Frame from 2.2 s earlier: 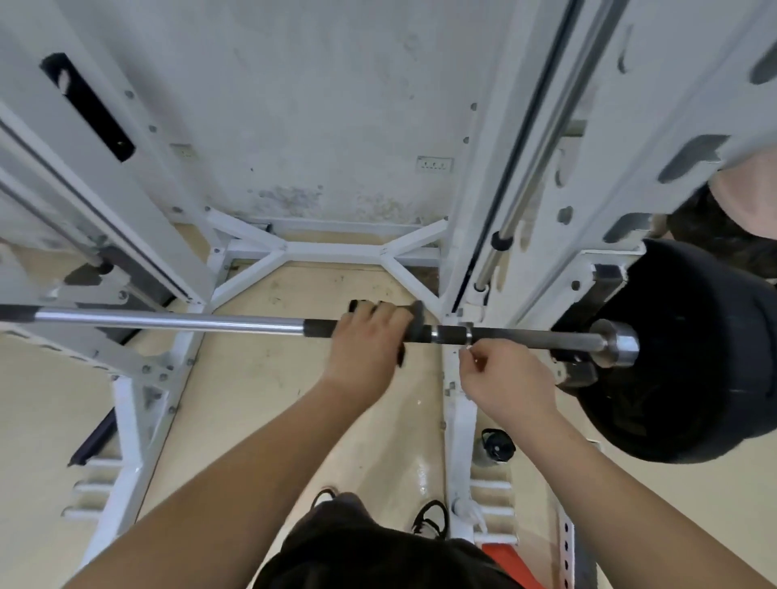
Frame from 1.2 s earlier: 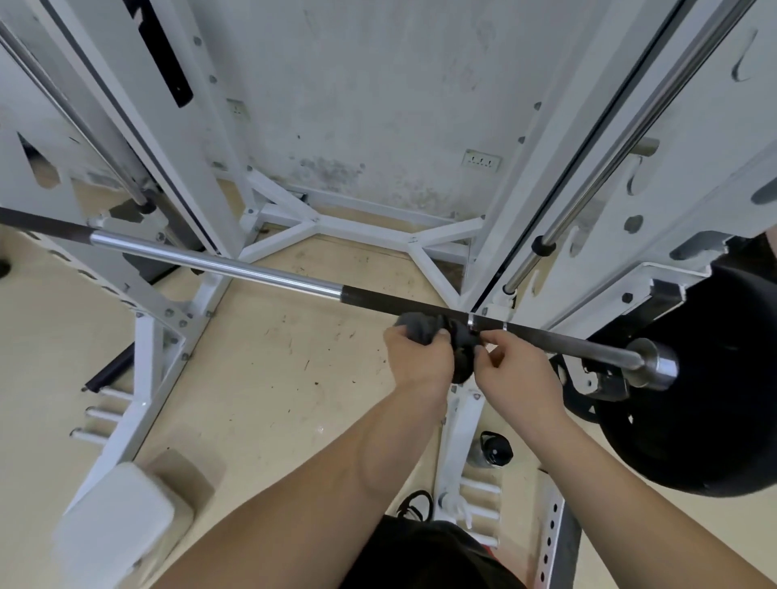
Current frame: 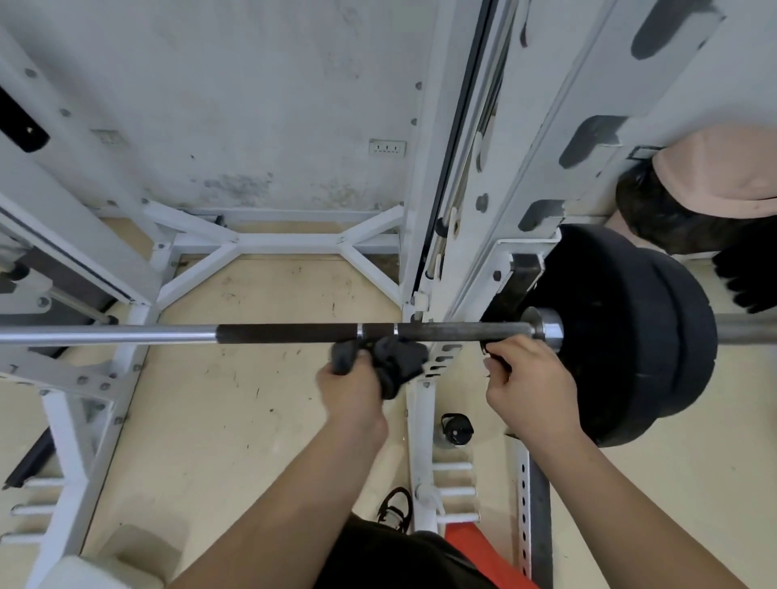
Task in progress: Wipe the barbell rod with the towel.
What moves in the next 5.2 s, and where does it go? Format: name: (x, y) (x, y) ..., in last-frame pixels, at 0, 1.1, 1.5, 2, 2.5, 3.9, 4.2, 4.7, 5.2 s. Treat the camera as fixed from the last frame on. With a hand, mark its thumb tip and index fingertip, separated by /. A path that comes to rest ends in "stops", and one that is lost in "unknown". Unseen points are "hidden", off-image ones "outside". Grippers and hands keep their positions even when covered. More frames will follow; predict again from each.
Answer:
dark gray towel: (386, 359) (499, 335) (296, 434) (100, 383) outside outside outside outside outside
left hand: (373, 359)/(372, 354) (475, 348)/(502, 318) (302, 383)/(292, 396) (65, 377)/(78, 365) outside outside outside outside outside
right hand: (494, 368)/(488, 358) (529, 381)/(527, 392) (370, 309)/(388, 341) (132, 316)/(137, 338) outside outside outside outside outside

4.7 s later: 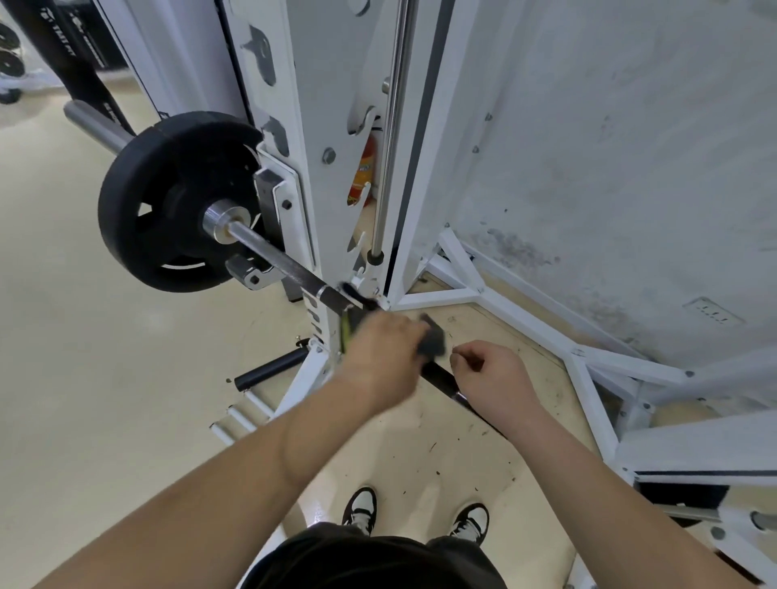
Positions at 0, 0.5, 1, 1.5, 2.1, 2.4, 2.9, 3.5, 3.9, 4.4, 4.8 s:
dark gray towel: (419, 336) (474, 383) (446, 353) (303, 328) (377, 370) (422, 395) (418, 386) (401, 347) (450, 349) (407, 334) (327, 268)
left hand: (425, 346)/(423, 332) (484, 364)/(470, 363) (448, 342)/(449, 332) (294, 327)/(289, 332) (356, 341)/(352, 339) (415, 371)/(406, 367) (404, 367)/(407, 366) (444, 392)/(455, 374) (451, 383)/(452, 357) (392, 358)/(402, 333) (306, 303)/(319, 270)
right hand: (462, 361)/(450, 372) (505, 363)/(502, 379) (481, 358)/(473, 363) (426, 362)/(430, 373) (434, 355)/(430, 360) (447, 350)/(434, 351) (443, 341)/(429, 334) (478, 338)/(466, 346) (492, 366)/(489, 374) (429, 319)/(418, 325) (372, 295)/(364, 305)

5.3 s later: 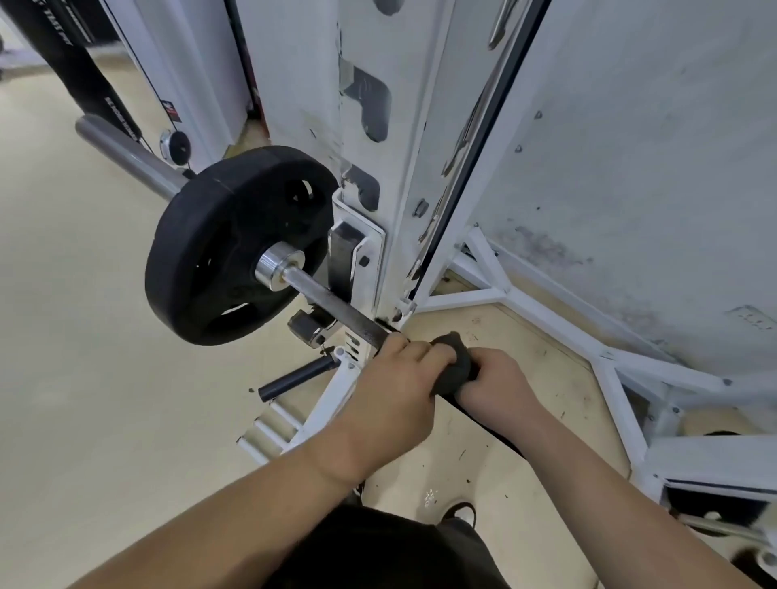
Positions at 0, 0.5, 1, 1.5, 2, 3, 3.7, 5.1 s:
dark gray towel: (450, 364) (408, 393) (400, 382) (426, 405) (432, 351) (304, 266) (335, 306) (342, 322)
left hand: (406, 382)/(437, 354) (403, 381)/(398, 353) (409, 383)/(389, 377) (406, 389)/(389, 374) (428, 360)/(426, 327) (320, 282)/(302, 270) (318, 325)/(323, 318) (347, 343)/(366, 324)
right hand: (456, 380)/(460, 391) (471, 359)/(461, 369) (434, 374)/(432, 383) (446, 350)/(427, 336) (466, 327)/(448, 315) (371, 294)/(372, 299) (348, 240)/(396, 249) (344, 240)/(394, 249)

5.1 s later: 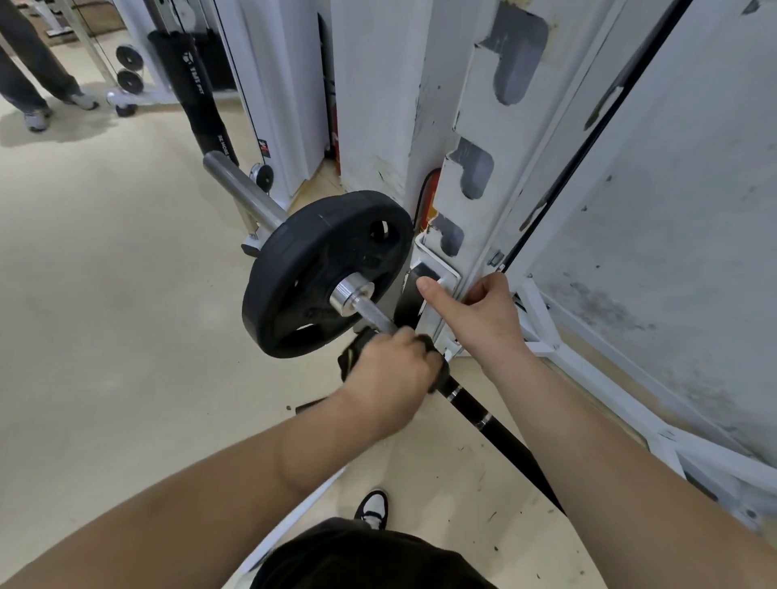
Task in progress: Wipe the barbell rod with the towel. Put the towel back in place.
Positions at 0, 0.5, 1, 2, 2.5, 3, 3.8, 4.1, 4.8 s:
dark gray towel: (407, 355) (441, 374) (532, 428) (635, 527) outside outside outside outside outside
left hand: (410, 376)/(428, 360) (428, 406)/(445, 387) (521, 425)/(547, 413) (611, 554)/(624, 523) outside outside outside outside outside
right hand: (424, 280)/(465, 294) (494, 364)/(495, 387) (599, 438)/(589, 440) outside outside outside outside outside outside

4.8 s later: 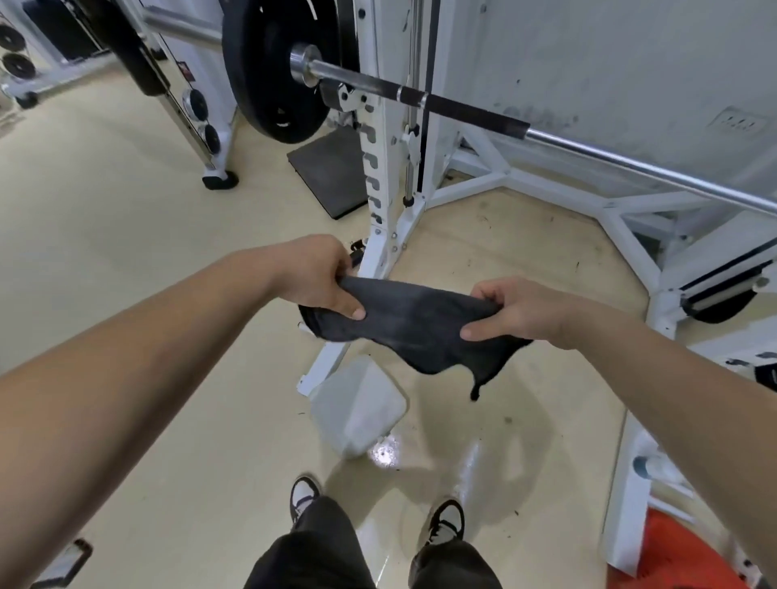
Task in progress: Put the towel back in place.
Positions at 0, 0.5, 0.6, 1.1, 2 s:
dark gray towel: (415, 325) (334, 355) (337, 369) (351, 387) (365, 405)
left hand: (361, 312)/(336, 297) (295, 329)/(307, 323) (306, 340)/(314, 339) (337, 350)/(339, 351) (372, 414)/(380, 401)
right hand: (458, 332)/(473, 323) (381, 345)/(377, 354) (379, 363)/(378, 370) (378, 408)/(374, 402) (391, 392)/(390, 396)

